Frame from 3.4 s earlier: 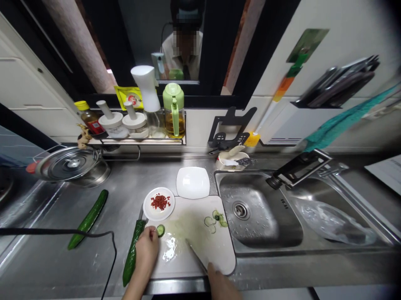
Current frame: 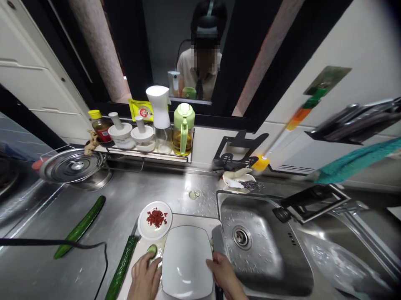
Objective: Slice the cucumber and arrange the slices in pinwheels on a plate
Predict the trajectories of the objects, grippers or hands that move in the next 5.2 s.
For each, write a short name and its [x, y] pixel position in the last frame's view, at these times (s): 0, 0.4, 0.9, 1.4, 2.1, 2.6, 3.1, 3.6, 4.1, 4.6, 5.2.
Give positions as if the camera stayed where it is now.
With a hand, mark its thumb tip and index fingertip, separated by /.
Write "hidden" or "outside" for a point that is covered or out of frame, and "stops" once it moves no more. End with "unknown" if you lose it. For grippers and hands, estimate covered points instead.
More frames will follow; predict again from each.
thin cucumber slice: [152, 250] [152, 250] [152, 250] [152, 250] [151, 249] [177, 263] [180, 259] [185, 256] [189, 242] [188, 239] [188, 235]
left hand: [157, 268]/[159, 258] [160, 269]/[161, 258] [158, 269]/[161, 259] [147, 256]/[148, 245] [147, 251]/[148, 244] [175, 260]/[175, 250] [180, 249]/[183, 257] [183, 247]/[184, 244] [185, 233]/[188, 234] [183, 229]/[185, 231] [179, 244]/[189, 234]
right hand: [204, 259]/[206, 264] [212, 265]/[208, 259] [205, 267]/[207, 258] [195, 276]/[199, 263] [196, 280]/[199, 266] [180, 262]/[177, 258] [185, 266]/[185, 267] [191, 258]/[189, 257] [194, 244]/[196, 242] [194, 242]/[195, 239] [193, 256]/[187, 244]

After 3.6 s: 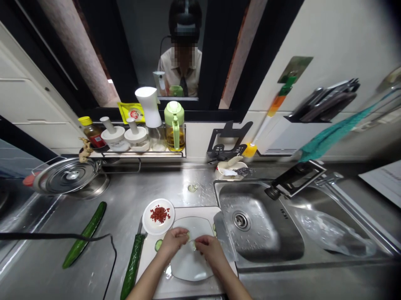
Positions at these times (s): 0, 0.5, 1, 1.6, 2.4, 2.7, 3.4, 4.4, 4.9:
thin cucumber slice: [192, 243] [194, 230] [193, 228] [192, 224] stops
left hand: [189, 235]/[189, 233] [188, 223]/[192, 223] [187, 220]/[189, 221] [184, 233]/[192, 223] [185, 238]/[192, 225] [186, 237]/[193, 224] [159, 245]/[157, 238] [155, 245]/[156, 246] [156, 244]/[157, 247]
right hand: [197, 243]/[195, 243] [198, 231]/[200, 229] [198, 229]/[198, 227] [199, 242]/[192, 233] [201, 247]/[191, 234] [199, 245]/[191, 233] [200, 255]/[193, 247] [201, 259]/[194, 253] [201, 260]/[194, 253]

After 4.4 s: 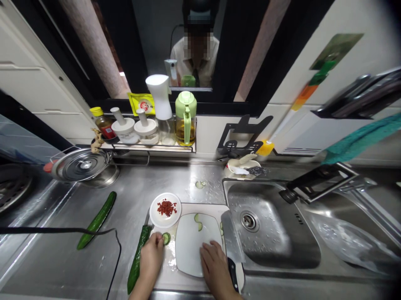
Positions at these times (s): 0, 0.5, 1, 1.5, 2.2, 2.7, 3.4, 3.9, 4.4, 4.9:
thin cucumber slice: [165, 238] [166, 238] [181, 244] [193, 245] [198, 242] [198, 228] [199, 223] stops
left hand: [161, 238]/[163, 239] [162, 237]/[163, 240] [180, 241]/[175, 245] [190, 233]/[190, 240] [195, 239]/[193, 236] [193, 228]/[192, 227] [192, 224]/[194, 223] [192, 224]/[194, 225] [193, 224]/[194, 225] [188, 224]/[189, 223]
right hand: [207, 257]/[199, 250] [207, 258]/[200, 250] [198, 244]/[193, 239] [197, 243]/[196, 245] [205, 239]/[203, 241] [205, 223]/[203, 225] [205, 218]/[203, 220] [204, 217]/[203, 220] [204, 217]/[203, 219] [208, 220]/[206, 223]

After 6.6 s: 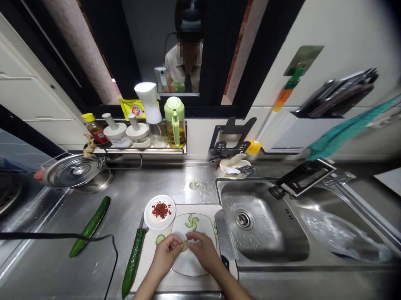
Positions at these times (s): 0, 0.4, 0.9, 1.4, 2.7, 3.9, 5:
thin cucumber slice: [185, 245] [193, 247] [198, 253] [204, 246] [209, 240] stops
left hand: [185, 243]/[181, 246] [190, 237]/[190, 245] [199, 244]/[200, 250] [202, 247]/[199, 245] [203, 241]/[205, 242] [200, 241]/[203, 245] [160, 241]/[160, 234]
right hand: [191, 244]/[187, 237] [198, 244]/[196, 246] [203, 252]/[200, 252] [213, 243]/[210, 244] [214, 233]/[213, 236] [219, 253]/[211, 238] [205, 257]/[200, 261]

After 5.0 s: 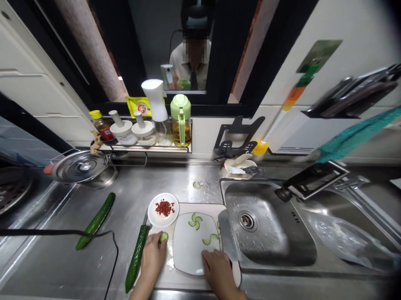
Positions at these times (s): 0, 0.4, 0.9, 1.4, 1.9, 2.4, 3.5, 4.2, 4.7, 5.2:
thin cucumber slice: [164, 237] [164, 238] [172, 244] [190, 248] [204, 250] [212, 241] [212, 238] stops
left hand: [163, 239]/[163, 232] [164, 238]/[164, 236] [172, 240]/[169, 244] [189, 237]/[189, 248] [203, 247]/[200, 245] [204, 237]/[207, 236] [205, 233]/[207, 232] [194, 230]/[198, 232] [159, 240]/[159, 234] [159, 240]/[162, 235]
right hand: [207, 257]/[203, 261] [207, 259]/[203, 263] [196, 253]/[190, 252] [195, 249]/[193, 253] [211, 255]/[206, 253] [220, 247]/[214, 247] [216, 244]/[213, 246] [220, 250]/[215, 252] [207, 259]/[203, 263] [203, 261]/[199, 264]

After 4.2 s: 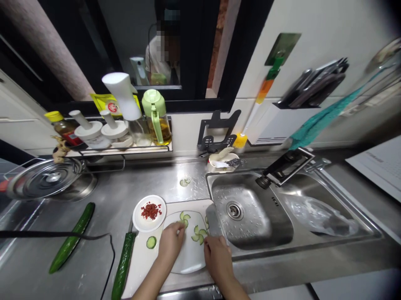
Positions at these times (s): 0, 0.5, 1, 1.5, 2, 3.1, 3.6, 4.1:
thin cucumber slice: [151, 242] [151, 242] [150, 241] [160, 243] [179, 245] [184, 255] [184, 260] [185, 260]
left hand: [181, 228]/[186, 229] [146, 245]/[146, 238] [147, 244]/[149, 239] [157, 244]/[157, 247] [176, 236]/[177, 244] [178, 254]/[182, 254] stops
right hand: [208, 244]/[204, 246] [196, 255]/[193, 259] [193, 258]/[189, 260] [186, 251]/[180, 249] [184, 243]/[182, 246] [193, 261]/[189, 264] [190, 265]/[186, 267] [193, 273]/[184, 266]

